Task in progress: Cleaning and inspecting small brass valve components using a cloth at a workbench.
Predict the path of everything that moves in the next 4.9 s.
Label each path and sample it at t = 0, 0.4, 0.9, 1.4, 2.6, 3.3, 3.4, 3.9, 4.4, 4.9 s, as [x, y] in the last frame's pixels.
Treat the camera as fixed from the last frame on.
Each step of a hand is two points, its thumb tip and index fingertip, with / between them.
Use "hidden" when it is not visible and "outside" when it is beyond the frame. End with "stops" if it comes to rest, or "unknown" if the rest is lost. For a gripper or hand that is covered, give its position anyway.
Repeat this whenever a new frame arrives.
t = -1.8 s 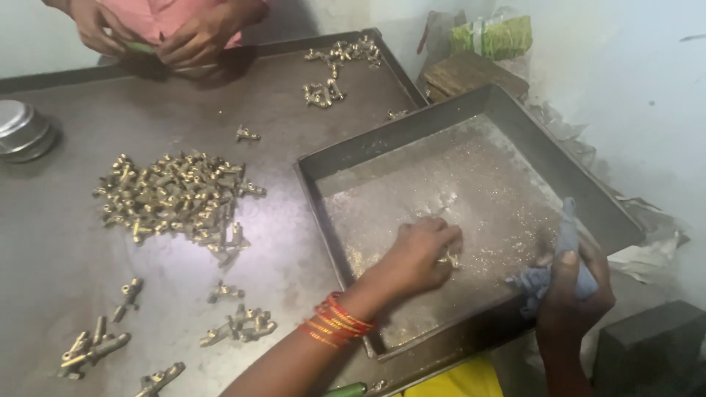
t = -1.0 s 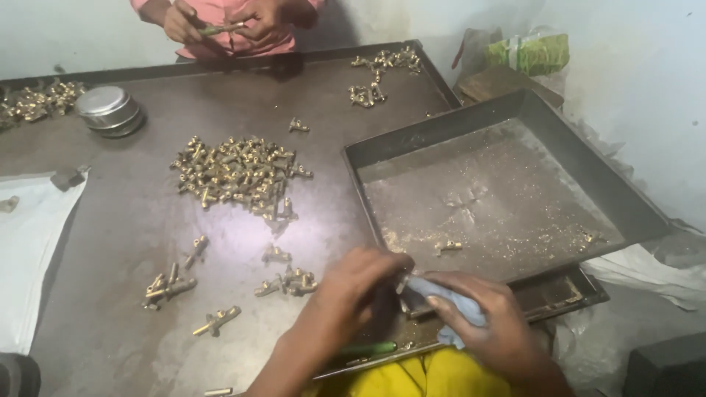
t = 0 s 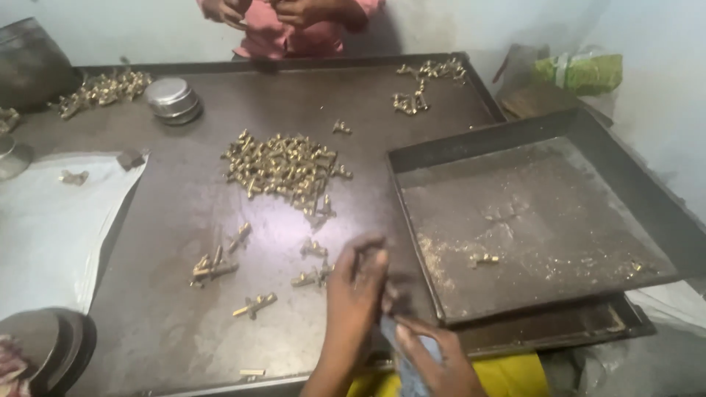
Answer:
blue cloth: [413, 355] [409, 367] [565, 272] [562, 275] [414, 357] [474, 329] [499, 319] [658, 277] [656, 282] [655, 285]
brass valve: [386, 298] [345, 326] hidden hidden hidden hidden hidden hidden hidden hidden
brass valve: [484, 260] [484, 260] [484, 260] [512, 249] [388, 297] [335, 298] [328, 298] [302, 298] stops
brass valve: [639, 269] [639, 269] [639, 269] [639, 269] [639, 269] [639, 269] [639, 269] [639, 271] [639, 272] [537, 257]
left hand: [387, 261]/[385, 246] [343, 299]/[351, 268] [395, 258]/[386, 229] [511, 253]/[518, 235] [388, 261]/[387, 239] [337, 323]/[331, 301] [334, 311]/[322, 284] [493, 239]/[507, 213] [623, 280]/[633, 282] [525, 261]/[537, 258]
right hand: [408, 340]/[405, 319] [405, 353]/[397, 340] [553, 258]/[562, 238] [556, 259]/[568, 241] [406, 327]/[400, 309] [456, 315]/[445, 298] [485, 293]/[479, 276] [676, 254]/[672, 245] [684, 268]/[666, 267] [674, 266]/[662, 254]

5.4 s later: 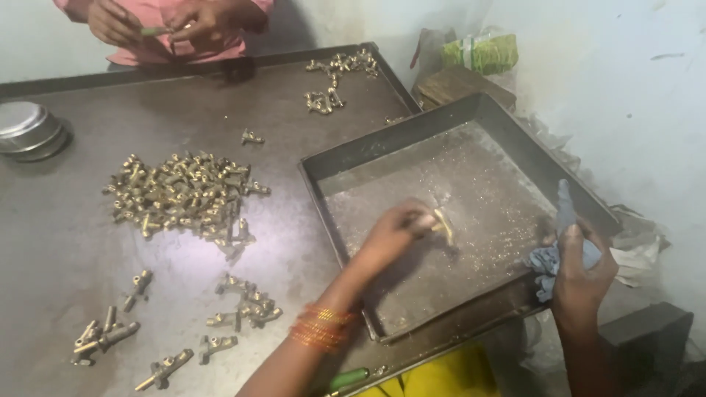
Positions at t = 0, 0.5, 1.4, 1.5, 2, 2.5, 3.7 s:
blue cloth: [563, 249] [476, 307] [378, 375] [377, 377] [365, 370] [460, 287] [572, 191]
square metal tray: [452, 215] [452, 215] [452, 215] [452, 215] [452, 215] [452, 215] [428, 200]
brass valve: [442, 226] [358, 270] [340, 323] [339, 321] [303, 340] hidden hidden
left hand: [430, 232]/[431, 234] [351, 265]/[362, 253] [334, 281]/[357, 267] [350, 298]/[369, 277] [312, 303]/[320, 275] [260, 338]/[256, 302] [366, 386]/[367, 381]
right hand: [572, 228]/[566, 218] [471, 294]/[461, 277] [377, 391]/[369, 370] [382, 380]/[372, 363] [358, 359]/[345, 334] [458, 270]/[457, 271] [562, 191]/[572, 179]

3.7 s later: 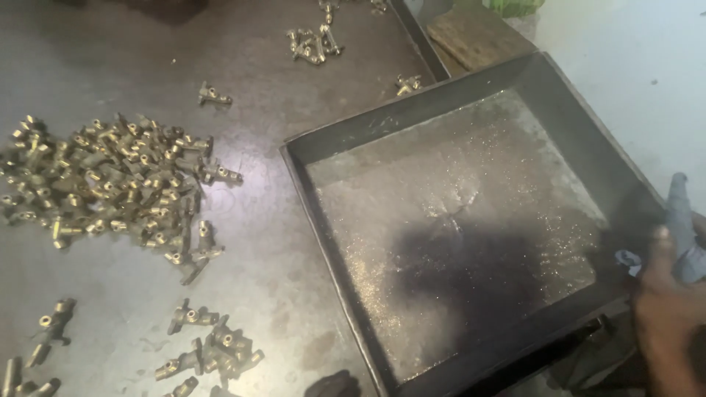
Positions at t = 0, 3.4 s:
blue cloth: [673, 232] outside
square metal tray: [469, 226] [494, 256]
small bunch of brass valves: [215, 347] [207, 293]
left hand: [351, 390]/[352, 384] [238, 309]/[199, 275]
right hand: [659, 230]/[674, 213] outside

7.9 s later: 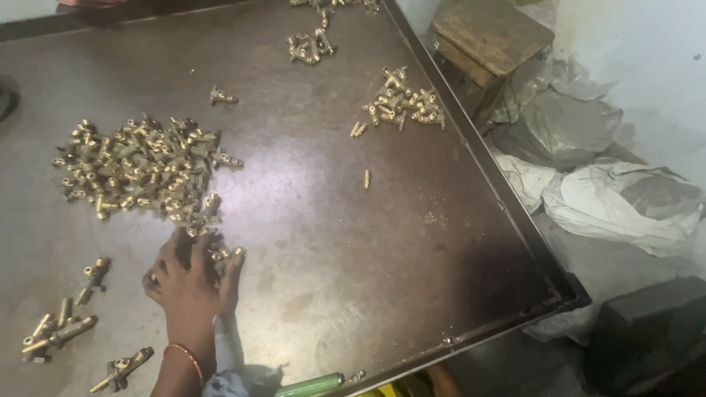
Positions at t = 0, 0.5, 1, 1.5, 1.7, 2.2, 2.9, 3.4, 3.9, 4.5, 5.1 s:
blue cloth: [229, 373] [229, 373] [229, 373] [229, 373] [229, 373] [229, 373] [229, 373] [219, 392] outside outside outside
small bunch of brass valves: [218, 254] [221, 254] [218, 251] [216, 252] [214, 250] [210, 250] [206, 256] [206, 258] [209, 270] [168, 279] [168, 279]
small brass pin: [366, 179] [366, 179] [366, 179] [370, 174] [377, 145] [353, 134] [311, 301] [359, 348] stops
small brass pin: [355, 129] [355, 129] [355, 129] [355, 129] [355, 129] [358, 127] [322, 297] [311, 315] [311, 315] [304, 309] [182, 359]
small brass pin: [361, 130] [361, 130] [361, 130] [361, 130] [361, 130] [358, 128] [307, 306] [269, 381] [269, 381] [269, 381] hidden
left hand: [241, 260]/[213, 237] [245, 261]/[216, 235] [244, 258]/[212, 234] [242, 258]/[212, 235] [240, 258]/[211, 235] [239, 258]/[209, 234] [234, 260]/[204, 238] [236, 262]/[205, 238] [245, 279]/[205, 240] [208, 335]/[208, 306] [161, 393]/[171, 371]

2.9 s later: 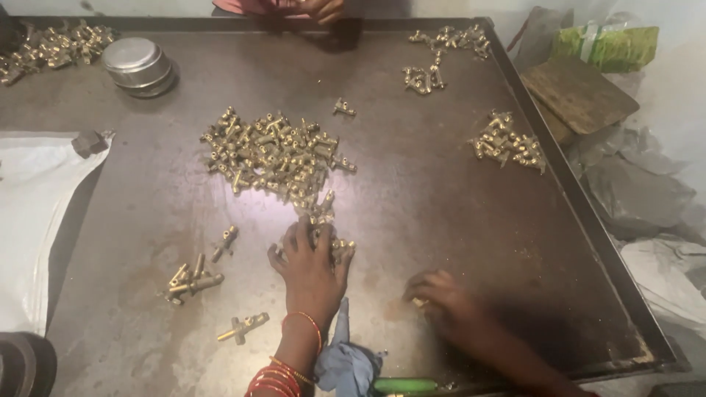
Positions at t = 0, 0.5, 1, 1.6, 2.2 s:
blue cloth: [345, 362] [336, 363] [332, 374] [361, 396] [347, 376]
small bunch of brass valves: [333, 243] [332, 245] [337, 255] [316, 254] [316, 254]
small brass pin: [418, 302] [476, 351] stops
small brass pin: [418, 302] [413, 316] [413, 316] [407, 309] [301, 328]
small brass pin: [420, 304] [410, 357] [410, 357] [410, 357] hidden
left hand: [349, 252]/[328, 227] [351, 254]/[328, 228] [360, 270]/[331, 229] [344, 309]/[342, 285] [281, 354]/[289, 337]
right hand: [425, 313]/[410, 302] [340, 390]/[341, 349] [334, 395]/[325, 364] [405, 321]/[403, 292] [359, 337]/[350, 318]

